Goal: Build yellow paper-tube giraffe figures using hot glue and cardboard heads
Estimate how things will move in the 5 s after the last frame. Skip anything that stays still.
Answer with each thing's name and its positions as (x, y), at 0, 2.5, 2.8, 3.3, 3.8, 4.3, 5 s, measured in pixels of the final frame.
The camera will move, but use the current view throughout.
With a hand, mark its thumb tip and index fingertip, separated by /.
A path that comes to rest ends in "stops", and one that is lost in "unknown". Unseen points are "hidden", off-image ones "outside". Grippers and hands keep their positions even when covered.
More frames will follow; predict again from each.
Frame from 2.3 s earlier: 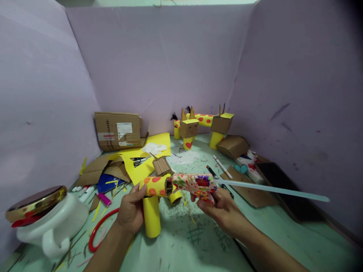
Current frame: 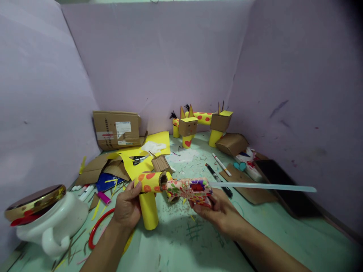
yellow paper-tube giraffe body with orange spots: (149, 191) (124, 183) (127, 185) (146, 182) (143, 190) (144, 192) (154, 191)
cardboard giraffe head on yellow tube: (163, 166) (155, 174) (179, 165) (213, 173) (249, 181) (199, 183) (189, 189)
floral hot glue gun with glue stick: (190, 189) (200, 155) stops
left hand: (144, 182)/(144, 174) (113, 176)/(116, 169) (116, 181)/(117, 168) (143, 182)/(138, 167) (137, 190)/(136, 173) (142, 191)/(139, 172) (156, 193)/(149, 173)
right hand: (193, 205)/(194, 206) (151, 171)/(158, 166) (177, 170)/(182, 146) (194, 185)/(195, 154) (238, 158)/(215, 155) (203, 180)/(194, 157) (194, 191)/(188, 163)

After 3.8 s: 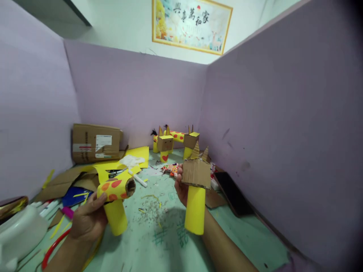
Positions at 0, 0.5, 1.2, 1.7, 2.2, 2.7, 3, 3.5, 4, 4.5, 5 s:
yellow paper-tube giraffe body with orange spots: (116, 196) (116, 197) (126, 197) (128, 198) (130, 198) (130, 198) (130, 198) (130, 199) (131, 198) (129, 199) (132, 195)
cardboard giraffe head on yellow tube: (196, 184) (162, 185) (156, 189) stops
left hand: (110, 196)/(111, 182) (115, 195)/(114, 180) (127, 197)/(123, 182) (129, 199)/(126, 184) (130, 199)/(128, 184) (132, 201)/(129, 185) (132, 201)/(129, 186) (131, 201)/(129, 186) (132, 198)/(126, 177) (121, 194)/(123, 179) (139, 198)/(137, 178)
right hand: (194, 169)/(180, 167) (166, 185)/(163, 168) (158, 194)/(158, 173) (157, 195)/(157, 175) (157, 194)/(158, 174) (156, 197)/(158, 174) (156, 196)/(158, 175) (154, 199)/(156, 176) (157, 195)/(157, 177) (155, 198)/(157, 176) (155, 198)/(157, 175)

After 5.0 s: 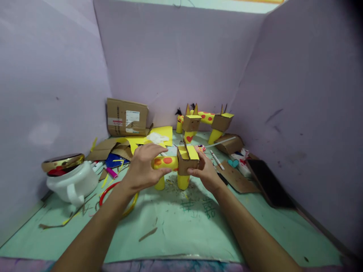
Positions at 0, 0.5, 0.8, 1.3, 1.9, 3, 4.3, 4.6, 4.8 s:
yellow paper-tube giraffe body with orange spots: (164, 165) (164, 166) (164, 164) (163, 167) (169, 160) (167, 160) (173, 162) (172, 160) (170, 158)
cardboard giraffe head on yellow tube: (187, 163) (188, 163) (188, 163) (188, 164) (192, 161) (191, 158) (192, 155) stops
left hand: (171, 169)/(169, 151) (163, 171)/(158, 147) (167, 169)/(162, 150) (169, 168)/(164, 157) (168, 175)/(165, 153) (170, 176)/(168, 164) (160, 168)/(164, 163) (162, 166)/(168, 162) (156, 175)/(166, 161)
right hand: (187, 171)/(188, 151) (187, 169)/(189, 150) (190, 166)/(189, 151) (186, 169)/(186, 154) (193, 162)/(192, 151) (193, 178)/(187, 156) (186, 178)/(184, 171) (187, 178)/(185, 169) (187, 177)/(187, 168)

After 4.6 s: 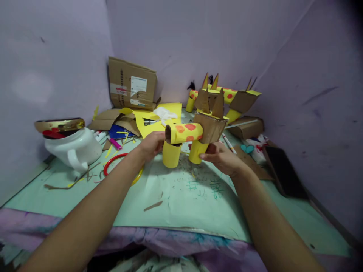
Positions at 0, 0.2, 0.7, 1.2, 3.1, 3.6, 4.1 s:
cardboard giraffe head on yellow tube: (208, 131) (207, 134) (206, 135) (207, 138) (216, 138) (213, 140) (205, 139)
left hand: (170, 142)/(177, 138) (163, 150)/(175, 137) (177, 154)/(178, 137) (180, 151)/(176, 141) (190, 136)/(190, 139) (171, 120)/(173, 120) (113, 150)/(115, 140)
right hand: (199, 157)/(196, 148) (198, 156)/(197, 146) (203, 158)/(200, 140) (203, 141)/(206, 124) (195, 160)/(197, 152) (196, 160)/(198, 152) (203, 166)/(197, 152)

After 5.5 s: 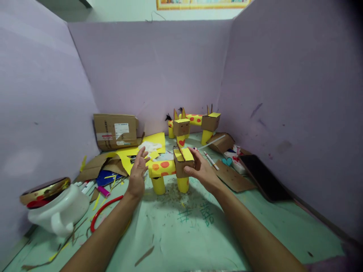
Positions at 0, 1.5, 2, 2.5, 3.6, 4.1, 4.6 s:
yellow paper-tube giraffe body with orange spots: (161, 172) (165, 172) (169, 170) (168, 170) (160, 171) (155, 171) (153, 171)
cardboard giraffe head on yellow tube: (184, 165) (186, 168) (187, 167) (189, 166) (181, 164) (176, 165) (176, 167)
left hand: (143, 156)/(143, 148) (163, 194)/(158, 169) (165, 195)/(159, 172) (166, 192)/(163, 178) (170, 190)/(161, 178) (166, 188)/(157, 182) (165, 180)/(160, 179)
right hand: (184, 167)/(185, 147) (186, 174)/(189, 149) unknown

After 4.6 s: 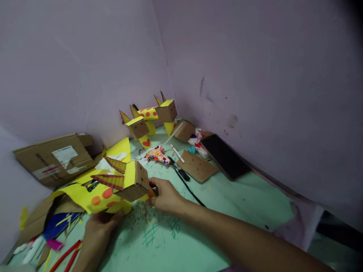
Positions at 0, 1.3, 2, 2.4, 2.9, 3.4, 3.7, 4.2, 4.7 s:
yellow paper-tube giraffe body with orange spots: (105, 200) (137, 167) (134, 174) (137, 178) (146, 183) (147, 182) (145, 184) (138, 190) (139, 187)
cardboard giraffe head on yellow tube: (135, 182) (144, 192) (115, 209) (111, 207) (107, 204) (110, 201) (108, 204) stops
left hand: (123, 205)/(121, 202) (136, 176)/(139, 171) (140, 205)/(86, 201) unknown
right hand: (146, 204)/(139, 186) (143, 220)/(144, 205) (134, 227)/(139, 207) (151, 193)/(155, 168) (145, 200)/(146, 188) (148, 200)/(146, 192) (143, 200)/(145, 189) (134, 203)/(136, 168) (130, 199)/(138, 177)

